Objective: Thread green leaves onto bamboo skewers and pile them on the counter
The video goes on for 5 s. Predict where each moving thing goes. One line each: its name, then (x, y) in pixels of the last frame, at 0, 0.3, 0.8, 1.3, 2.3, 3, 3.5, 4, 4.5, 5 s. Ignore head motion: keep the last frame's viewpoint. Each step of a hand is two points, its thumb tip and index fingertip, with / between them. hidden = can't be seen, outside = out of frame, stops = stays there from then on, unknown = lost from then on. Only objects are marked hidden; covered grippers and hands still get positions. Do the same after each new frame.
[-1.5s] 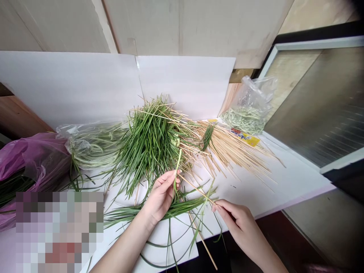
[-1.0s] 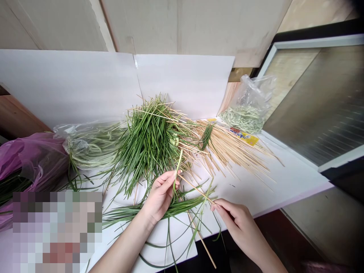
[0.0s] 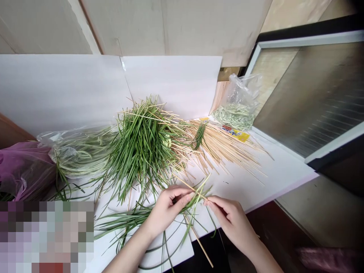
bamboo skewer with green leaves: (200, 195) (211, 188) (210, 198) (208, 197) (205, 197) (206, 196) (205, 195) (205, 196) (204, 196) (198, 201)
green chive leaf: hidden hidden (183, 202) (173, 195) (172, 196) (174, 197) (172, 197) (172, 198) (174, 198) (187, 208)
left hand: (193, 195)/(198, 198) (186, 191)/(193, 188) (194, 202)/(191, 203) (180, 181)/(184, 181) (177, 180)/(179, 183) (180, 181)/(178, 186) (177, 179)/(177, 184) (178, 180)/(177, 185) (178, 179)/(178, 187) (196, 199)/(194, 201)
right hand: (209, 201)/(204, 211) (225, 198)/(225, 209) (225, 204)/(230, 217) (223, 203)/(227, 216) (220, 203)/(225, 216) (219, 203)/(222, 215) (219, 202)/(223, 215) (220, 203)/(223, 215) (218, 202)/(219, 214) (208, 206)/(208, 218)

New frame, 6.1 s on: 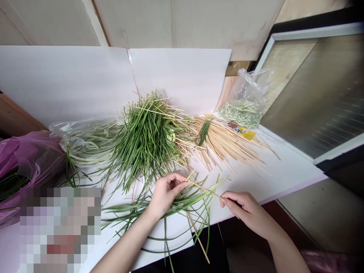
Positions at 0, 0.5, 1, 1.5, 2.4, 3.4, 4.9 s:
bamboo skewer with green leaves: (209, 192) (208, 190) (207, 191) (205, 191) (220, 190) (216, 191) (204, 191)
left hand: (190, 184)/(187, 185) (181, 174)/(181, 177) (183, 175)/(182, 180) (181, 174)/(180, 178) (187, 185)/(195, 188) (186, 183)/(182, 186) (184, 179)/(181, 183)
right hand: (223, 199)/(226, 211) (222, 197)/(227, 210) (219, 198)/(224, 210) (217, 197)/(220, 210) (233, 197)/(240, 211) (230, 197)/(236, 210) (216, 198)/(221, 210)

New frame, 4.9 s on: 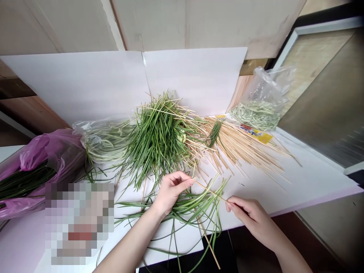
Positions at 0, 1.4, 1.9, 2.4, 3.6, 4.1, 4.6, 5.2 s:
bamboo skewer with green leaves: (215, 193) (223, 216) (221, 209) hidden (219, 196) (219, 196) (218, 196) (215, 196)
green chive leaf: hidden (201, 199) (195, 188) (185, 183) (188, 185) (189, 185) (191, 186) (197, 190)
left hand: (195, 180)/(192, 183) (208, 211)/(205, 195) (200, 191)/(198, 191) (192, 177)/(192, 178) (195, 180)/(193, 184) (196, 181)/(193, 184) (197, 183)/(193, 185) (203, 188)/(200, 189)
right hand: (229, 202)/(234, 215) (240, 223)/(238, 228) (235, 217)/(239, 227) unknown

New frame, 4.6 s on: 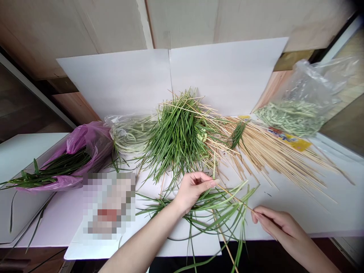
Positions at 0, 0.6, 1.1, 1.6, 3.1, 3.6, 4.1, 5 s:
bamboo skewer with green leaves: (239, 200) (237, 200) (239, 198) (247, 203) (240, 196) (244, 196) (241, 197) (241, 197)
green chive leaf: (212, 186) (219, 190) hidden hidden hidden hidden hidden hidden
green chive leaf: hidden hidden (207, 179) (212, 182) (209, 182) (205, 187) (210, 186) (209, 187)
left hand: (220, 183)/(214, 185) (227, 190)/(221, 190) (214, 174)/(212, 174) (216, 179)/(211, 183) (216, 179)/(212, 177) (216, 177)/(218, 173) (215, 175)/(214, 177) (215, 177)/(215, 177)
right hand: (255, 214)/(260, 228) (250, 210)/(254, 226) (255, 209)/(261, 225) (267, 213)/(275, 230) (257, 207)/(262, 223) (260, 206)/(266, 222) (257, 208)/(263, 224) (259, 210)/(266, 226)

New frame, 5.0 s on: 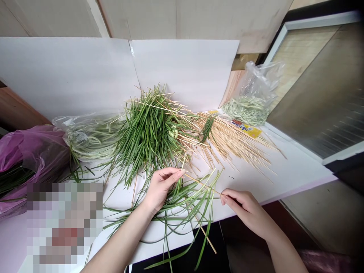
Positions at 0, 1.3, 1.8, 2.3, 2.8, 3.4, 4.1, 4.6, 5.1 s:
green chive leaf: (179, 184) (180, 185) (183, 188) (191, 191) hidden hidden hidden hidden hidden
green chive leaf: hidden hidden hidden hidden (181, 187) (175, 183) (177, 183) stops
left hand: (184, 173)/(184, 174) (185, 175)/(182, 176) (190, 182)/(186, 183) (193, 190)/(197, 178) (190, 183)/(189, 184) (184, 171)/(183, 174) (185, 173)/(185, 173) (185, 173)/(184, 174) (186, 172)/(185, 176)

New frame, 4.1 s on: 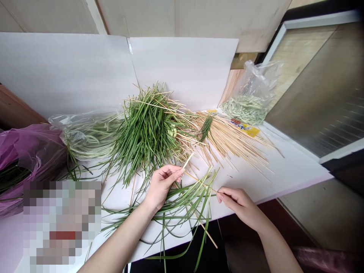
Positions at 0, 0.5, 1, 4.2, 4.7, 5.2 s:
left hand: (183, 172)/(183, 172) (183, 172)/(183, 173) (184, 171)/(183, 175) outside/(33, 255) (21, 261)/(61, 232) (17, 227)/(42, 213)

